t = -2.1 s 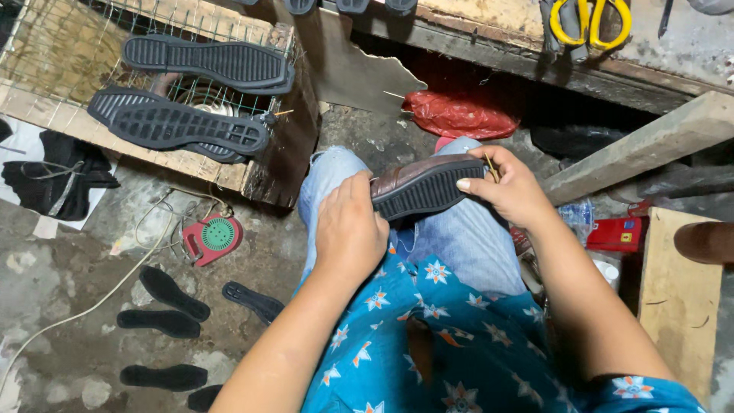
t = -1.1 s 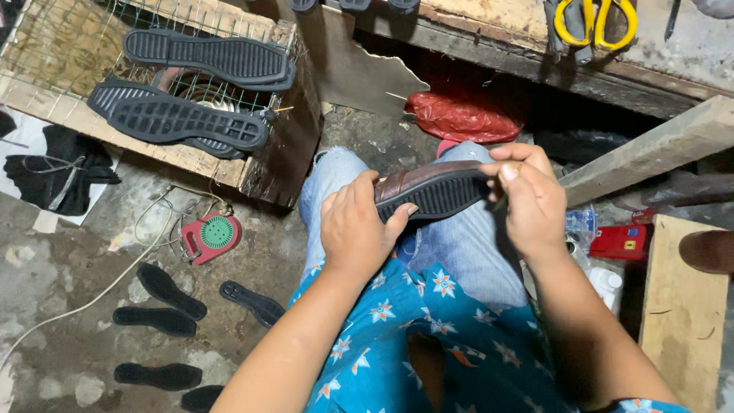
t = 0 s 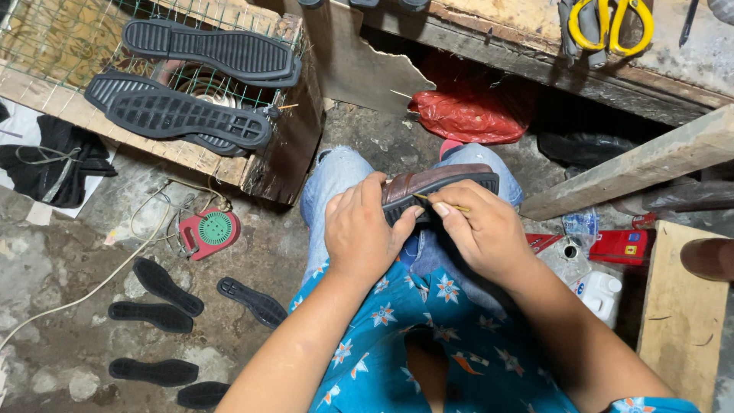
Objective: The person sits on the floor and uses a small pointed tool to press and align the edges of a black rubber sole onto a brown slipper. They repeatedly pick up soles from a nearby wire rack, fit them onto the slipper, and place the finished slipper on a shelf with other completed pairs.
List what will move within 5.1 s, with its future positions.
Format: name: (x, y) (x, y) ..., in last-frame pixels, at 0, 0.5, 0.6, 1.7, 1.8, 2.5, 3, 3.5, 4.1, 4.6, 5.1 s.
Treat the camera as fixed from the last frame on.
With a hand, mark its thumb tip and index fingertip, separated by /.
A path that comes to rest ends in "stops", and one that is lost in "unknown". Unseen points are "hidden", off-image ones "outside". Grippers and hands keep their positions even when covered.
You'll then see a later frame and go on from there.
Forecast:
brown slipper: (407, 186) (406, 184) (407, 183) (417, 188) (415, 187) (405, 195) (402, 198) (401, 195) (399, 192) (403, 183) (393, 181)
thin yellow pointed tool: (443, 203) (461, 194) (463, 193) (514, 190) (510, 192) (519, 204) (457, 209) (480, 207) (507, 201) (505, 199) (502, 186)
left hand: (416, 212)/(383, 176) (417, 210)/(385, 175) (418, 210)/(385, 175) (420, 221)/(404, 180) (433, 224)/(414, 175) (456, 213)/(431, 180) (445, 210)/(428, 178) (454, 210)/(428, 179) (450, 204)/(424, 176) (433, 208)/(411, 173) (457, 200)/(432, 161)
right hand: (441, 207)/(437, 199) (457, 198)/(453, 190) (461, 197)/(457, 189) (478, 200)/(484, 172) (474, 204)/(482, 177) (516, 208)/(500, 190) (459, 216)/(452, 204) (478, 213)/(473, 201) (502, 204)/(498, 194) (464, 208)/(476, 154) (469, 198)/(473, 148)

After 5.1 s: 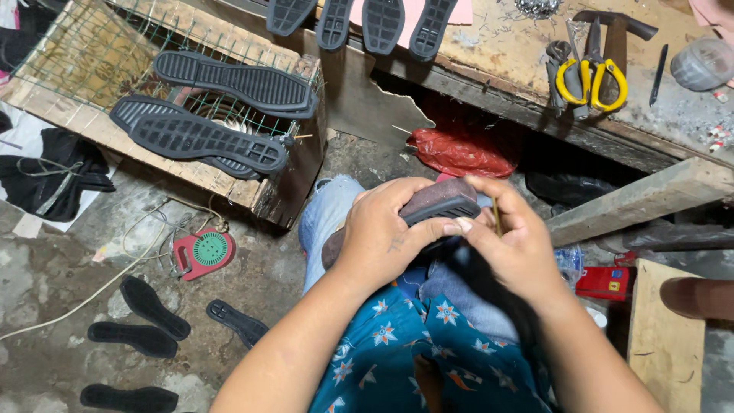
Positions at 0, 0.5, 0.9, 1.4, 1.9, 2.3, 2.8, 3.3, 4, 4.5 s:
brown slipper: (401, 209) (401, 214) (403, 216) (404, 216) (404, 216) (404, 216) (402, 215) (404, 216) (401, 203) (332, 191)
black ribbed rubber sole: (413, 227) (414, 229) (414, 231) (414, 230) (415, 231) (414, 230) (412, 229) (414, 230) (410, 217) (356, 190)
thin yellow pointed tool: (497, 218) (488, 243) (459, 240) (476, 238) (499, 232) (502, 233) (499, 233) (499, 233) (505, 225) (377, 188)
left hand: (460, 228)/(438, 193) (459, 223)/(439, 193) (452, 223)/(443, 195) (458, 225)/(445, 196) (463, 226)/(443, 198) (464, 225)/(442, 198) (459, 223)/(438, 196) (462, 225)/(440, 198) (446, 206)/(430, 185) (299, 141)/(337, 125)
right hand: (467, 227)/(472, 184) (484, 245)/(478, 233) (454, 243)/(448, 231) (474, 240)/(468, 229) (491, 231)/(489, 223) (497, 232)/(495, 221) (496, 234)/(493, 221) (494, 232)/(492, 220) (502, 223)/(491, 201) (342, 230)/(375, 146)

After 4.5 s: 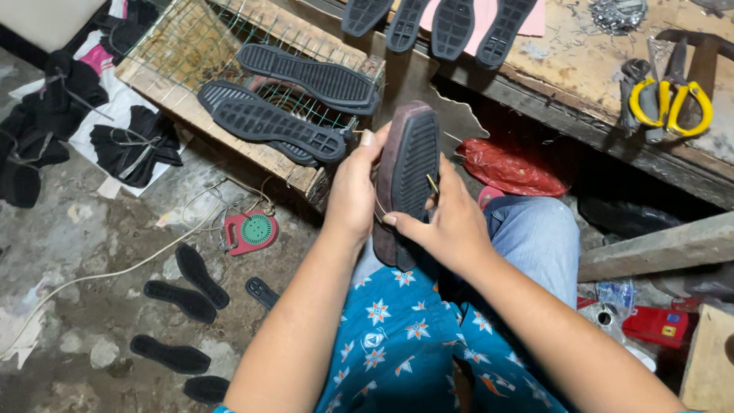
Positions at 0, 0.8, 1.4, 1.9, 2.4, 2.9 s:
brown slipper: (390, 184) (321, 163) (314, 117) (332, 123) (339, 114) (420, 142)
black ribbed rubber sole: (414, 184) (451, 202) (441, 263) (441, 266) (437, 266) (428, 268)
thin yellow pointed tool: (432, 186) (467, 188) (430, 247) (445, 244) (459, 240) (470, 242)
left hand: (367, 133)/(403, 122) (323, 164)/(309, 115) (298, 97)/(290, 64) (304, 114)/(334, 83) (327, 120)/(328, 70) (440, 165)/(406, 87)
right hand: (392, 222)/(435, 146) (456, 239)/(462, 163) (448, 295)/(422, 227) (447, 293)/(414, 237) (433, 256)/(428, 227) (469, 194)/(436, 209)

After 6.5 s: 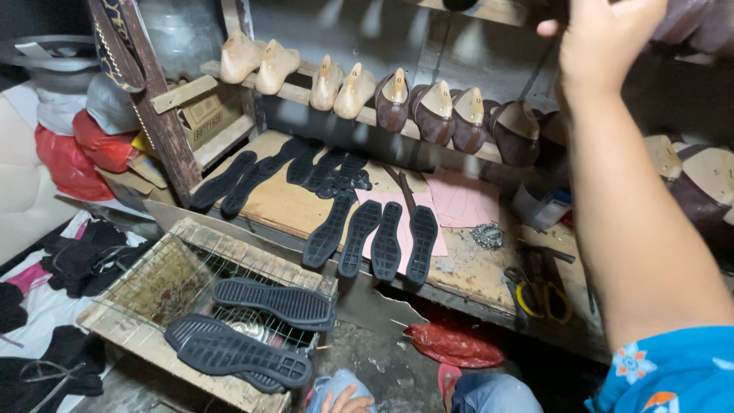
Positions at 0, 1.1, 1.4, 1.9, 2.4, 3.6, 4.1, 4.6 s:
black ribbed rubber sole: outside outside outside (335, 349) (272, 307) (272, 350) stops
thin yellow pointed tool: hidden hidden hidden (373, 345) (302, 317) hidden hidden hidden
black ribbed rubber sole: (329, 229) (329, 229) (329, 229) (329, 229) (329, 229) (330, 227) (346, 178) (390, 280)
left hand: outside/(375, 399) outside outside outside outside outside outside outside

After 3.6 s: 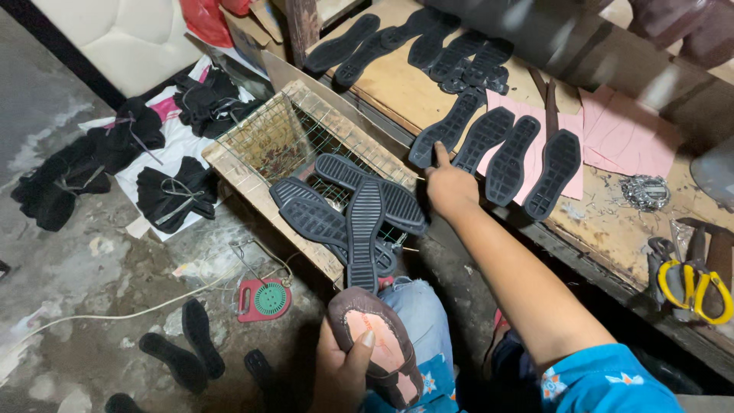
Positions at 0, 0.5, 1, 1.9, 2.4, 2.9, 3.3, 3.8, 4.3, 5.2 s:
thin yellow pointed tool: hidden hidden hidden (514, 114) (444, 185) hidden hidden hidden hidden hidden
brown slipper: (376, 344) (381, 348) (390, 354) (386, 328) (382, 316) (452, 243) (468, 236) (463, 249) (482, 272) (478, 317)
black ribbed rubber sole: (447, 126) (497, 63) (517, 205) (526, 130) (461, 131) stops
black ribbed rubber sole: (342, 42) (342, 42) (342, 42) (342, 42) (342, 42) (342, 42) (342, 42) (347, 8) (389, 165) (435, 241)
left hand: (368, 335)/(359, 302) (373, 338)/(367, 299) (386, 342)/(381, 307) (378, 298)/(376, 275) (374, 291)/(372, 265) (409, 157)/(415, 154) (336, 80)/(332, 76) (328, 25)/(331, 12) (356, 59)/(343, 24) (420, 157)/(408, 134)
right hand: (434, 182)/(430, 177) (523, 67)/(539, 46) (595, 168)/(608, 132) (498, 113)/(497, 106) (425, 194)/(425, 177) (459, 269)/(442, 245) (478, 264)/(459, 243) (471, 278)/(456, 255) (484, 306)/(464, 285) (480, 355)/(449, 327)

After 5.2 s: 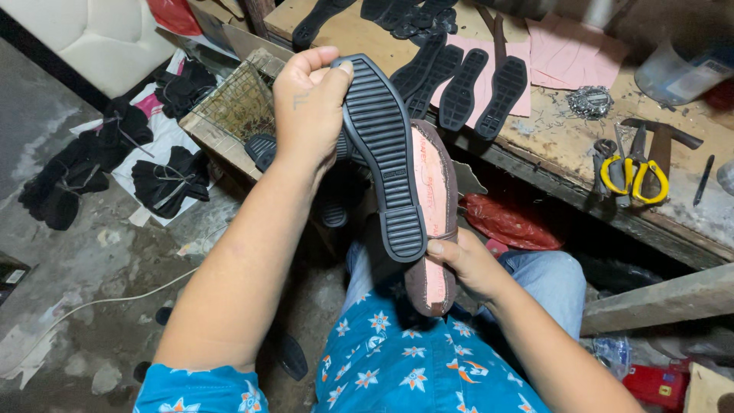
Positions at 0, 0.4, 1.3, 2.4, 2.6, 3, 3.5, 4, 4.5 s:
brown slipper: (431, 218) (385, 233) (381, 244) (386, 236) (388, 236) (376, 216) (378, 216) (392, 210) (397, 204)
black ribbed rubber sole: (383, 155) (348, 203) (393, 222) (401, 241) (401, 239) (385, 202) (383, 205) (399, 201) (397, 191)
left hand: (346, 67)/(337, 51) (342, 153)/(381, 168) (354, 195)/(377, 180) (364, 191)/(391, 175) (394, 204)/(392, 176) (370, 153)/(372, 148) (373, 172)/(370, 164) (415, 219)/(378, 180) (410, 198)/(393, 176)
right hand: (432, 245)/(411, 235) (385, 267)/(376, 237) (412, 230)/(408, 226) (421, 243)/(414, 241) (419, 237)/(413, 236) (404, 267)/(420, 228) (400, 279)/(412, 244) (408, 280)/(424, 241) (422, 275)/(454, 232)

